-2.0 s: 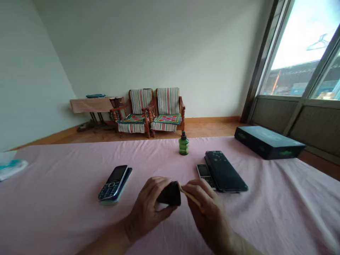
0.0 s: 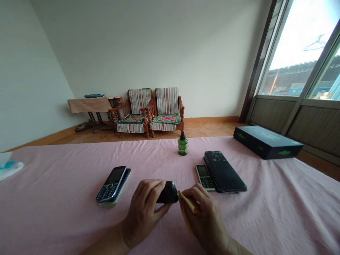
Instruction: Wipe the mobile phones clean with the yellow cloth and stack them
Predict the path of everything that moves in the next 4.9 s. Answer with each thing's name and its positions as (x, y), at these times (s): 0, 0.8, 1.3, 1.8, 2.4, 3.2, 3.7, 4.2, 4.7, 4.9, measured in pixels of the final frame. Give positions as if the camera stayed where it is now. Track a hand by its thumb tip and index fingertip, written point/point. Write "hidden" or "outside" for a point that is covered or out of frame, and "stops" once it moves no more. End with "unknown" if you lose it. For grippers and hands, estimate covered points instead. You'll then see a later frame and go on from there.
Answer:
small black mobile phone: (167, 193) (169, 195) (169, 195) (165, 191) (170, 193) (167, 193) (175, 197) (182, 196) (181, 190) (182, 193)
folded yellow cloth: (186, 205) (185, 211) (186, 210) (184, 211) (185, 204) (192, 198) (193, 192) (194, 190) (186, 205) (189, 193)
left hand: (169, 197)/(168, 185) (171, 202)/(170, 188) (171, 202)/(170, 187) (168, 196)/(166, 182) (171, 200)/(174, 185) (165, 193)/(170, 184) (166, 201)/(175, 196) (175, 220)/(184, 209) (177, 220)/(183, 209) (179, 221)/(183, 211)
right hand: (183, 198)/(181, 201) (185, 202)/(178, 206) (184, 201)/(178, 207) (185, 207)/(176, 208) (176, 200)/(180, 206) (187, 190)/(187, 193) (192, 189)/(187, 188) (194, 187)/(187, 188) (186, 199)/(178, 202) (190, 190)/(182, 192)

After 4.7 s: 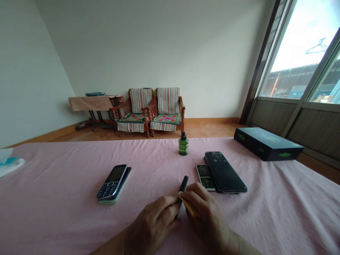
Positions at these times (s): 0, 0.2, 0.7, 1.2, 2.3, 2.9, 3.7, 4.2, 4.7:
folded yellow cloth: (187, 204) (189, 193) (190, 201) (186, 180) (188, 194) (189, 186) (187, 188) (186, 204) (188, 199)
right hand: (187, 198)/(178, 201) (191, 190)/(183, 192) (187, 197)/(180, 198) (188, 178)/(183, 179) (185, 191)/(179, 193) (189, 186)/(179, 185) (190, 188)/(177, 185) (188, 206)/(175, 200) (189, 200)/(178, 198)

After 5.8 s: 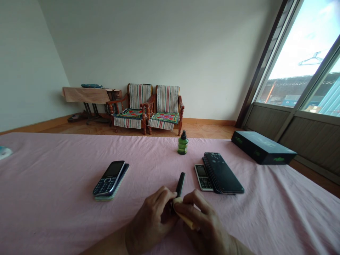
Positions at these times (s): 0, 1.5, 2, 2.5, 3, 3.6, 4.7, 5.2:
small black mobile phone: (180, 188) (180, 195) (182, 192) (173, 194) (175, 196) (177, 192) (174, 192) (175, 191)
folded yellow cloth: (184, 215) (194, 184) (191, 197) (194, 194) (198, 198) (178, 219) (189, 210) (183, 216)
left hand: (173, 209)/(179, 202) (173, 210)/(178, 206) (170, 214)/(181, 201) (167, 201)/(174, 191) (170, 203)/(173, 195) (174, 206)/(174, 199) (177, 205)/(177, 199) (178, 206)/(179, 202)
right hand: (185, 216)/(173, 209) (197, 187)/(186, 178) (192, 199)/(179, 189) (193, 194)/(183, 186) (199, 199)/(188, 186) (182, 220)/(171, 205) (195, 209)/(182, 204) (188, 213)/(175, 206)

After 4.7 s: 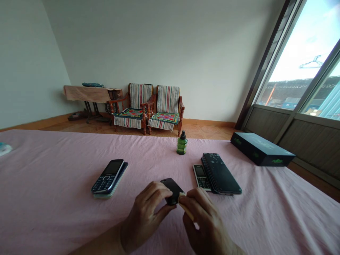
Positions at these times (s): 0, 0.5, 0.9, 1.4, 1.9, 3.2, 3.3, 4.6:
small black mobile phone: (172, 191) (172, 190) (171, 191) (172, 190) (171, 191) (173, 190) (172, 192) (171, 205)
folded yellow cloth: (186, 209) (180, 214) (184, 210) (178, 217) (191, 199) (176, 199) (184, 192) (173, 181)
left hand: (174, 203)/(174, 198) (175, 205)/(176, 201) (176, 204)/(176, 199) (175, 205)/(176, 202) (173, 201)/(173, 197) (172, 203)/(173, 197) (172, 205)/(173, 200) (175, 225)/(173, 174)
right hand: (193, 208)/(179, 202) (186, 212)/(172, 205) (189, 209)/(176, 205) (183, 212)/(170, 209) (196, 201)/(183, 196) (186, 209)/(172, 205) (191, 201)/(179, 198) (176, 183)/(173, 191)

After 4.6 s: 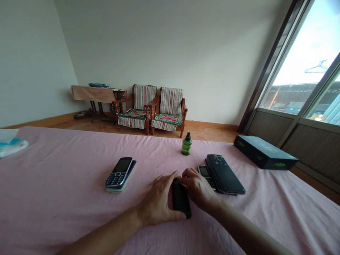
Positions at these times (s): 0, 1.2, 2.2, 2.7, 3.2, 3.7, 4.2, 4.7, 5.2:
folded yellow cloth: (180, 179) (179, 191) (190, 203) (179, 185) stops
right hand: (183, 181)/(180, 188) (178, 192)/(172, 198) (190, 203)/(181, 210) (182, 185)/(175, 189) (183, 184)/(177, 189) (183, 184)/(176, 189) (184, 183)/(177, 188) (184, 185)/(177, 190) (186, 186)/(178, 189)

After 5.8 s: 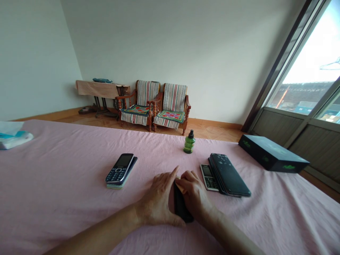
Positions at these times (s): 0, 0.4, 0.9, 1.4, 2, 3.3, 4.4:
folded yellow cloth: (181, 188) (182, 185) (189, 221) (187, 186) (185, 210) (184, 215) (186, 197)
right hand: (181, 184)/(175, 189) (184, 183)/(177, 187) (185, 220)/(175, 219) (187, 186)/(178, 186) (184, 208)/(174, 213) (188, 211)/(183, 225) (188, 195)/(176, 200)

